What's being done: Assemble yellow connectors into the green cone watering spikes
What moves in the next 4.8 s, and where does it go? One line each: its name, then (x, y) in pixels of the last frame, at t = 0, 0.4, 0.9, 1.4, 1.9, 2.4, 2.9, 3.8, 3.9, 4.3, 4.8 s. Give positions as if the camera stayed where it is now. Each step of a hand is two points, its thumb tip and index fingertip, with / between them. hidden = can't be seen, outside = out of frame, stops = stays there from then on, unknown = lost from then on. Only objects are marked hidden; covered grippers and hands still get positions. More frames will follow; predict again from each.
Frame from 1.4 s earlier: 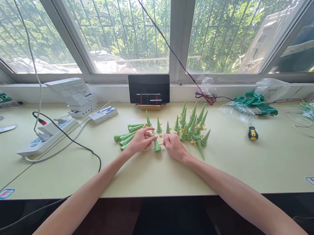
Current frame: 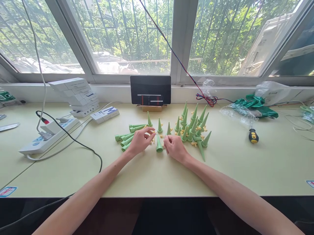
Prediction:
green cone watering spike: (159, 144) (159, 144) (159, 144) (158, 144) (157, 143) (159, 145) (161, 145) (162, 113) (164, 112) (166, 122) hidden
yellow connector: hidden hidden hidden hidden hidden (161, 136) (162, 138) (163, 108) (164, 107) (165, 119) hidden
left hand: (157, 133)/(156, 132) (154, 129)/(153, 130) (154, 132)/(154, 131) (155, 135)/(156, 136) (156, 135)/(157, 133) (160, 139)/(161, 132) (155, 133)/(156, 131) (152, 132)/(154, 135) (152, 132)/(154, 135) (152, 132)/(153, 135) (153, 134)/(153, 138)
right hand: (164, 138)/(168, 148) (166, 133)/(166, 145) (157, 144)/(159, 136) (156, 147)/(158, 139) (155, 149)/(156, 138) (157, 144)/(158, 140) (160, 141)/(160, 139) (167, 101)/(166, 106) (166, 101)/(166, 107) (165, 114)/(165, 117) (167, 121)/(168, 120)

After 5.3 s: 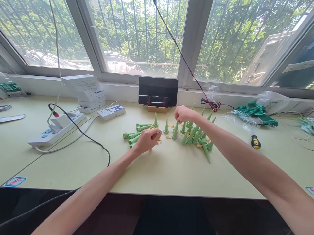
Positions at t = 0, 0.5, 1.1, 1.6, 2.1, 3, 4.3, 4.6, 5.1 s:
green cone watering spike: (156, 121) (156, 121) (155, 123) (158, 126) (162, 130) (159, 130) (158, 127) stops
left hand: (161, 133)/(161, 138) (162, 134)/(160, 139) (164, 137)/(157, 145) (163, 137)/(156, 144) (155, 125)/(156, 132) (161, 134)/(161, 132) (160, 132)/(159, 132) stops
right hand: (180, 121)/(177, 122) (168, 109)/(170, 113) (155, 115)/(152, 115) (153, 116)/(149, 117) (166, 123)/(164, 127) (172, 132)/(174, 128) (161, 141)/(161, 143) (161, 143)/(158, 141) (163, 143)/(159, 142)

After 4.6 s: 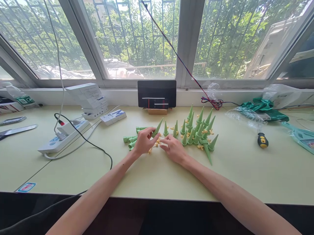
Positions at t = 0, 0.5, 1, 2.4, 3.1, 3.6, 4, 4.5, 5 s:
left hand: (159, 133)/(157, 134) (159, 134)/(158, 134) (160, 134)/(159, 135) (161, 134)/(159, 134) (160, 132)/(159, 134) (156, 126)/(159, 132) (154, 127)/(159, 133) (157, 128)/(160, 134) (160, 130)/(160, 136)
right hand: (161, 146)/(158, 143) (163, 145)/(159, 144) (163, 146)/(160, 146) (165, 146)/(165, 148) (164, 143)/(164, 146) (164, 142)/(163, 144) (164, 141)/(163, 144) (165, 140)/(163, 141) (166, 138)/(164, 140)

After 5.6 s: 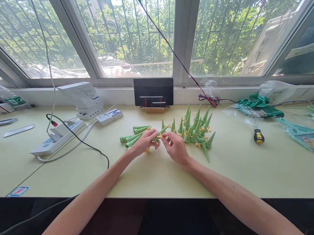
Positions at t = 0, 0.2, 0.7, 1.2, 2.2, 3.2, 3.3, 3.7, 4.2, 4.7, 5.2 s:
green cone watering spike: (161, 133) (161, 133) (159, 130) (158, 131) (159, 132) (158, 132) (158, 131) (157, 131) (156, 131) (159, 134) (158, 141)
left hand: (160, 132)/(160, 137) (159, 132)/(160, 136) (159, 131)/(158, 134) (159, 132)/(160, 137) (159, 133)/(164, 138) (159, 132)/(162, 135) (159, 132)/(161, 135) (160, 133)/(159, 134) (160, 134)/(161, 132) (163, 139)/(161, 139) (159, 130)/(158, 132)
right hand: (162, 138)/(161, 139) (162, 138)/(161, 139) (164, 136)/(164, 138) (164, 136)/(164, 137) (165, 135)/(166, 137) (164, 136)/(164, 135) (165, 136)/(165, 134) (165, 135)/(164, 132) (161, 140)/(164, 129) (159, 142)/(163, 131) (159, 145)/(157, 133)

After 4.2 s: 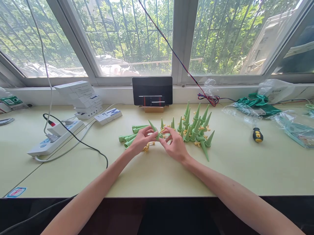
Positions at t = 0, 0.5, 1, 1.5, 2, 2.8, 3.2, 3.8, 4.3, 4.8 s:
green cone watering spike: (156, 131) (158, 134) (157, 140) (154, 138) (157, 135) (161, 137) (163, 138) (164, 134) (165, 132) (164, 131)
left hand: (159, 134)/(160, 132) (162, 139)/(160, 138) (158, 130)/(157, 132) (158, 130)/(157, 135) (157, 129)/(153, 134) (158, 131)/(155, 135) (159, 133)/(155, 138) (159, 134)/(158, 139) (159, 135)/(158, 138) (160, 133)/(159, 135)
right hand: (160, 139)/(163, 129) (158, 142)/(163, 130) (158, 145)/(156, 132) (159, 143)/(156, 134) (159, 141)/(156, 134) (161, 139)/(160, 134) (163, 139)/(161, 134) (159, 139)/(161, 140) (160, 138)/(160, 137) (161, 136)/(162, 132)

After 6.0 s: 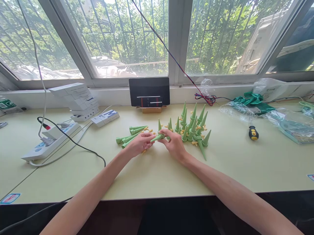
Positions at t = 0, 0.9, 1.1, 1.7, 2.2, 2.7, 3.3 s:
right hand: (159, 139)/(158, 133) (157, 137)/(160, 136) (158, 136)/(160, 138) (160, 135)/(158, 136) (159, 138)/(155, 136) (159, 137)/(160, 141) (160, 136)/(168, 145)

